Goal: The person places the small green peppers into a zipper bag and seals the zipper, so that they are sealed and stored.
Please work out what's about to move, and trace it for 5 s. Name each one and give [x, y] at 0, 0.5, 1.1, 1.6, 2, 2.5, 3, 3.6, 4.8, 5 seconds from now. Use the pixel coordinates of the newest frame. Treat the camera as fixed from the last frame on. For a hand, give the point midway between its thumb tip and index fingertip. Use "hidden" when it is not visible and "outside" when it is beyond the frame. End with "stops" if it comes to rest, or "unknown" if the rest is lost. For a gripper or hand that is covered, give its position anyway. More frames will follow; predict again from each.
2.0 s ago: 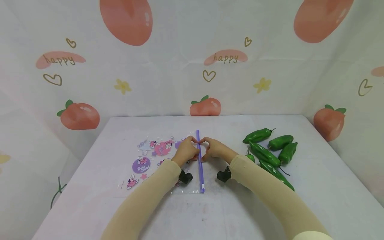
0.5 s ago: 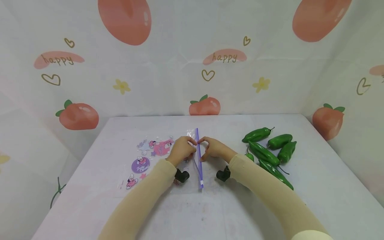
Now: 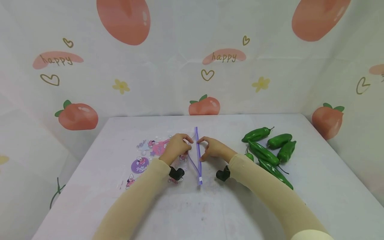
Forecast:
left hand: [189, 146] [189, 147] [190, 147] [187, 143] [185, 141] [185, 138] [185, 137] [189, 143] stops
right hand: [197, 152] [197, 152] [197, 152] [196, 152] [196, 152] [196, 152] [196, 152] [196, 152] [202, 138] [205, 134]

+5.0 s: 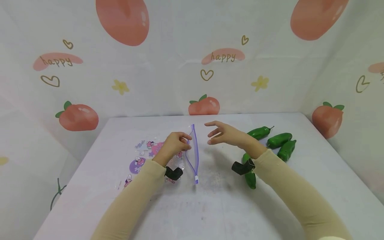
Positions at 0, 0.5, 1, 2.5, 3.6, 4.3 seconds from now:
right hand: [205, 134] [217, 129] [226, 132] [266, 147] [281, 163] [280, 170]

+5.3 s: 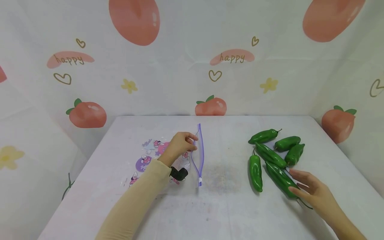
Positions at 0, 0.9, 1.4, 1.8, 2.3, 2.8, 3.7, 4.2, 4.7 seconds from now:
long green pepper: [282, 181] [282, 180] [282, 180] [282, 180] [281, 180] [281, 181] [281, 181] [280, 179] [270, 176]
right hand: [289, 181] [287, 185] [286, 185] [285, 185] [284, 187] [283, 187] [285, 187] [284, 185] [275, 183]

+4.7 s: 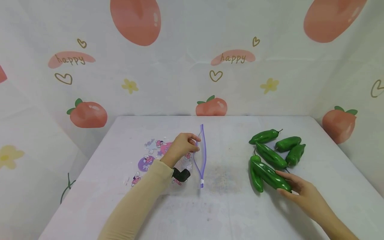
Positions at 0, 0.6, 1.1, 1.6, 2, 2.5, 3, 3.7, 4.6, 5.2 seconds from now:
long green pepper: [271, 177] [259, 174] [252, 172] [246, 171] [243, 171] [237, 169] [231, 167] [224, 168] [218, 169] [216, 167]
right hand: [276, 183] [263, 178] [255, 176] [250, 176] [247, 175] [242, 173] [236, 172] [228, 171] [223, 172] [220, 170]

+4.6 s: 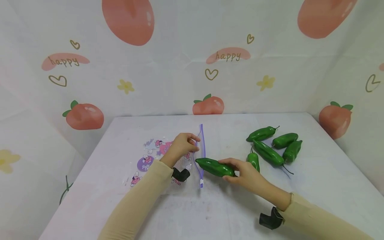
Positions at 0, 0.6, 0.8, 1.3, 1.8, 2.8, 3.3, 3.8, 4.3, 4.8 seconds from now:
long green pepper: [215, 168] [213, 166] [213, 165] [213, 164] [211, 163] [208, 164] [205, 164] [203, 164] [201, 164] [199, 163]
right hand: [220, 171] [217, 169] [217, 168] [218, 167] [215, 166] [211, 166] [211, 167] [210, 166] [207, 165] [206, 164]

